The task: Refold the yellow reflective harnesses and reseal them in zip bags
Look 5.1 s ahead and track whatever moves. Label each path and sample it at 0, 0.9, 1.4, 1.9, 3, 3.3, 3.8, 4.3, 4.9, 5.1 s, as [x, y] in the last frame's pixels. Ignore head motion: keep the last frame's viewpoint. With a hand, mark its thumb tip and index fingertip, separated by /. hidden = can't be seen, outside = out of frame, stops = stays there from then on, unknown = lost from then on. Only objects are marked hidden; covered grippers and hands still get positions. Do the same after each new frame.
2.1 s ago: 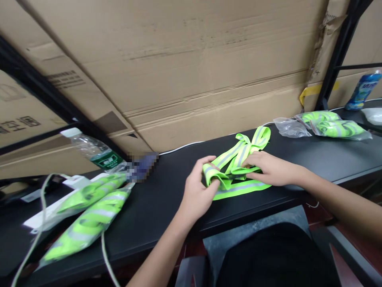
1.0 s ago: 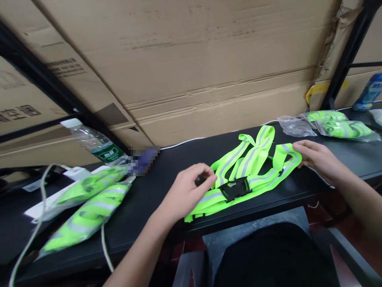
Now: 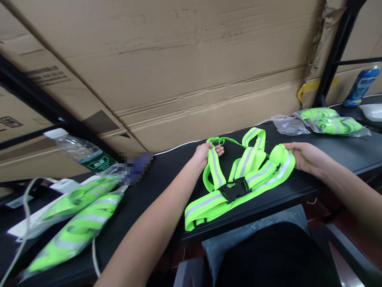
yellow reflective harness with black buckle: [244, 174] [236, 172] [229, 165] [229, 159] [222, 162] [222, 163] [224, 160] [224, 159] [226, 149] [229, 153]
left hand: [210, 134]/[213, 135] [197, 133]/[207, 132] unknown
right hand: [284, 147]/[281, 147] [250, 133]/[248, 129] [243, 133]/[240, 126] [239, 123]/[242, 126] [220, 147]/[220, 146] [226, 149]/[219, 148] [230, 153]/[224, 150] [229, 169]/[223, 154] [237, 147]/[228, 143] [263, 130]/[261, 129]

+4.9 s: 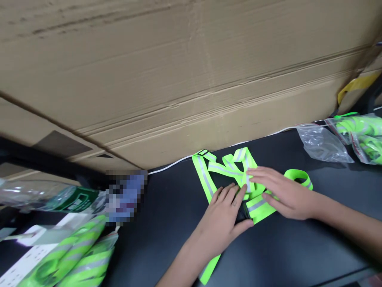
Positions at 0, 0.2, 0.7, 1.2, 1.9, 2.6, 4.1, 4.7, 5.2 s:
yellow reflective harness with black buckle: [246, 187] [248, 188] [248, 188] [247, 187] [247, 186] [249, 185] [248, 178] [247, 177] [247, 181]
left hand: [256, 223]/[251, 186] [252, 222]/[251, 191] [255, 229]/[252, 192] [254, 229]/[252, 192] [253, 229]/[253, 193] [253, 227]/[252, 192] [262, 214]/[272, 197] [262, 220]/[258, 211] [258, 222]/[254, 218]
right hand: [264, 193]/[249, 181] [299, 165]/[292, 156] [298, 186]/[292, 174] [293, 204]/[282, 199] [291, 202]/[271, 194] [307, 185]/[313, 178] [304, 180]/[299, 185] [274, 211]/[264, 213] [279, 203]/[270, 202]

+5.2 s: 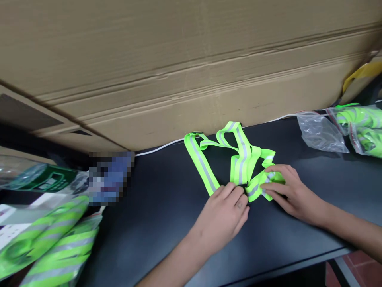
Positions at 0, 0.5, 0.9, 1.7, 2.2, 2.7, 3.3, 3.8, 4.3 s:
left hand: [249, 207]/[245, 204] [259, 209]/[262, 188] [258, 211]/[261, 190] [243, 208]/[241, 184] [233, 212]/[235, 192] [233, 210]/[235, 193] [237, 211]/[237, 202] [229, 216]/[235, 204] [215, 222]/[227, 213]
right hand: [271, 190]/[262, 188] [267, 175]/[275, 173] [268, 174]/[276, 170] [271, 174]/[278, 155] [241, 207]/[233, 196] [245, 206]/[236, 199] [243, 209]/[237, 199] [253, 205]/[247, 192] [267, 204]/[255, 185]

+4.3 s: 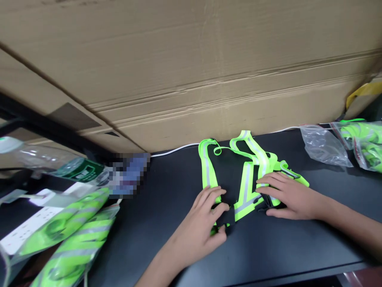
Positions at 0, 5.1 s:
left hand: [217, 224]/[228, 216] [150, 203]/[150, 192]
right hand: [267, 212]/[257, 192] [307, 195]/[302, 199]

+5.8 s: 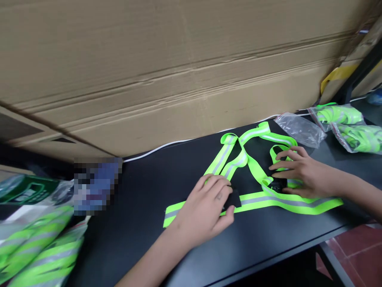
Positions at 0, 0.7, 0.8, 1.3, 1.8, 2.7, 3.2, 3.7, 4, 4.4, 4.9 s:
yellow reflective harness with black buckle: [254, 174] [241, 166] [236, 167] [235, 168] [236, 168] [236, 170] [239, 174] [238, 174] [238, 173] stops
left hand: [231, 203]/[231, 198] [240, 206]/[237, 199] [239, 206]/[236, 199] [239, 207]/[240, 198] [240, 206]/[240, 199] [247, 205]/[244, 192] [239, 202]/[242, 184] [238, 203]/[238, 181] [242, 207]/[237, 180] [240, 204]/[238, 182] [252, 219]/[248, 190]
right hand: [284, 187]/[273, 179] [271, 164]/[265, 154] [260, 182]/[251, 173] [255, 199]/[244, 193] [256, 199]/[245, 193] [244, 217]/[230, 188] [296, 192]/[290, 179] [282, 178]/[283, 169] [273, 186]/[274, 180] [276, 178]/[286, 177] [291, 173]/[272, 165]

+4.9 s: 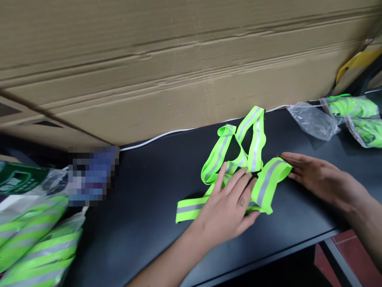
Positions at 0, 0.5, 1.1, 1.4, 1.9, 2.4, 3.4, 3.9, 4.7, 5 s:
yellow reflective harness with black buckle: [249, 163] [253, 165] [246, 161] [246, 164] [248, 164] [246, 163] [244, 159] [249, 154] stops
left hand: [262, 213]/[257, 183] [256, 196]/[264, 177] [249, 185]/[251, 167] [241, 185]/[246, 163] [244, 197]/[262, 183] [253, 191]/[256, 182] [257, 185]/[254, 177] [246, 198]/[253, 183] [246, 196]/[251, 179] [250, 193]/[251, 181]
right hand: [306, 167]/[284, 159] [287, 193]/[282, 169] [268, 225]/[259, 218] [277, 211]/[266, 202] [279, 186]/[274, 182] [280, 167]/[281, 159] [267, 169]/[274, 159] [281, 162]/[277, 157] [258, 203]/[251, 179] [262, 190]/[252, 181]

